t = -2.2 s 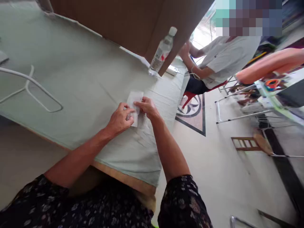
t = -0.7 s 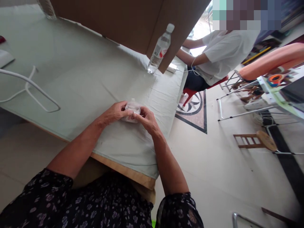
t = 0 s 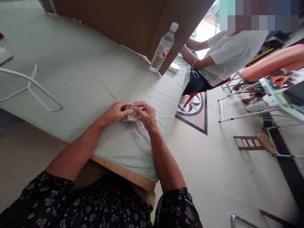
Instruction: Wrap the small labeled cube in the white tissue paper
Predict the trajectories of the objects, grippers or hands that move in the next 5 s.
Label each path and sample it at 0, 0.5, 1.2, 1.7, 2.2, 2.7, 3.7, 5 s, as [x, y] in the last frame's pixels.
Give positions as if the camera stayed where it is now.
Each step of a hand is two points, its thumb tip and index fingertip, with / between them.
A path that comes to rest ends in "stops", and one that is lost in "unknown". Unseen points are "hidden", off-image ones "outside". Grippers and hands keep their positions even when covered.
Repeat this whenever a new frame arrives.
small cube with red label: [133, 117] [129, 114] [133, 113] [133, 116] [132, 115] [132, 117] [132, 121] [164, 110]
white tissue paper sheet: [133, 113] [129, 114] [133, 112] [134, 116] [132, 114] [133, 116] [138, 110] [135, 119]
left hand: [133, 112]/[134, 109] [130, 106]/[130, 112] [128, 113]/[128, 98] [132, 120]/[134, 101] [132, 120]/[136, 104] [134, 107]/[133, 99] [131, 114]/[127, 115] [129, 114]/[131, 110]
right hand: [133, 106]/[133, 107] [131, 118]/[128, 111] [145, 115]/[144, 113] [145, 115]/[144, 113] [135, 111]/[133, 115] [144, 90]/[141, 92] [148, 109]/[147, 112] [142, 126]/[141, 122]

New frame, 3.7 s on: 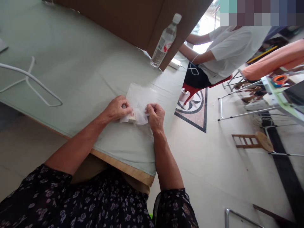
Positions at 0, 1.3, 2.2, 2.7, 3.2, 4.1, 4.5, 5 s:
small cube with red label: [132, 117] [165, 105] [165, 105] [165, 105] [167, 106] [135, 111] stops
white tissue paper sheet: [139, 105] [135, 115] [133, 109] [132, 111] [132, 110] stops
left hand: [131, 110]/[127, 110] [129, 109]/[131, 106] [131, 122]/[133, 102] [128, 125]/[131, 102] [125, 107]/[128, 101] [125, 111]/[130, 104] [125, 111]/[129, 103] [126, 105]/[131, 99]
right hand: [149, 105]/[148, 108] [142, 122]/[141, 118] [135, 121]/[138, 109] [138, 134]/[141, 121] [162, 107]/[171, 102] [134, 116]/[136, 105] [134, 116]/[138, 102] [133, 126]/[130, 128]

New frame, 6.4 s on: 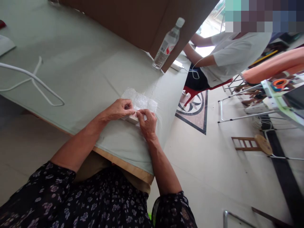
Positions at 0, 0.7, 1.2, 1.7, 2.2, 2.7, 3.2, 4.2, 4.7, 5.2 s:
white tissue paper sheet: [139, 107] [138, 107] [137, 106] [135, 105] [144, 106] [144, 111] [139, 109] [141, 110] stops
left hand: [136, 112]/[130, 112] [137, 112]/[131, 111] [124, 107]/[123, 101] [121, 110]/[117, 111] [134, 115]/[134, 115] [134, 118]/[137, 114] [138, 120]/[137, 119] [139, 119]/[142, 109] [138, 121]/[144, 114] [138, 121]/[145, 115]
right hand: [138, 111]/[137, 116] [139, 114]/[137, 114] [131, 117]/[130, 113] [129, 115]/[130, 114] [132, 118]/[133, 113] [149, 123]/[156, 116] [146, 114]/[154, 106] [147, 120]/[147, 107] [144, 111]/[143, 103] [140, 103]/[145, 105]

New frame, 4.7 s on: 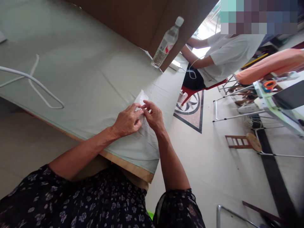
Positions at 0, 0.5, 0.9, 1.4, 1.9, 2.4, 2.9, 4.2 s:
white tissue paper sheet: [141, 106] [141, 107] [141, 105] [140, 112] [139, 120] [138, 115] [137, 114] [135, 113]
left hand: [137, 120]/[143, 113] [137, 120]/[144, 114] [137, 119]/[143, 113] [137, 118]/[138, 100] [135, 118]/[137, 114] [136, 117]/[140, 112] [136, 118]/[141, 109] [133, 114]/[133, 100]
right hand: [143, 109]/[141, 102] [139, 102]/[143, 104] [140, 100]/[142, 102] [139, 111]/[139, 112] [137, 125]/[135, 117] [143, 109]/[140, 111] [137, 114]/[136, 111] [137, 98]/[138, 96]

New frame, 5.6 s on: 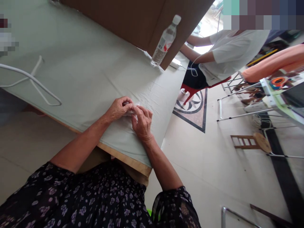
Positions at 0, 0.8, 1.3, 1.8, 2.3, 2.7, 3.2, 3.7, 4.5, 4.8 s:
white tissue paper sheet: [133, 110] [132, 109] [133, 109] [132, 109] [132, 106] [135, 108] [136, 106] [136, 107] [138, 103] [137, 104]
left hand: [132, 105]/[132, 105] [126, 103]/[128, 98] [132, 107]/[132, 98] [127, 115]/[131, 96] [130, 114]/[134, 96] [134, 112]/[135, 91] [132, 103]/[132, 102] [135, 105]/[130, 101] [116, 95]/[115, 97] [117, 95]/[116, 87]
right hand: [133, 114]/[129, 106] [139, 112]/[145, 101] [137, 113]/[143, 102] [139, 112]/[139, 108] [135, 105]/[133, 108] [147, 83]/[143, 84] [152, 86]/[152, 90] [145, 104]/[145, 109] [152, 104]/[152, 105] [157, 105]/[157, 102]

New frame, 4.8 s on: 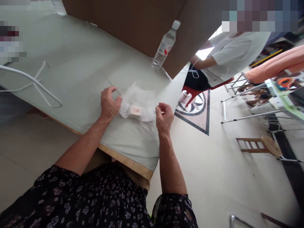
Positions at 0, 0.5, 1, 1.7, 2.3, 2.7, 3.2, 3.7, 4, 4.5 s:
small cube with red label: [135, 111] [135, 111] [135, 111] [135, 111] [161, 108] stops
white tissue paper sheet: [137, 106] [137, 106] [135, 105] [133, 111] stops
left hand: [118, 98]/[117, 90] [119, 101]/[121, 95] [116, 101]/[119, 98] [116, 101]/[118, 92] [124, 110]/[128, 106] [127, 113]/[129, 104] [125, 113]/[125, 101] [116, 124]/[119, 110] [128, 120]/[132, 113] [121, 124]/[126, 113]
right hand: [157, 106]/[157, 104] [139, 116]/[137, 113] [132, 128]/[137, 125] [142, 124]/[138, 122] [162, 111]/[164, 103] [136, 119]/[139, 107] [141, 120]/[145, 111] [140, 119]/[145, 111] [140, 119]/[145, 111] [161, 112]/[170, 104]

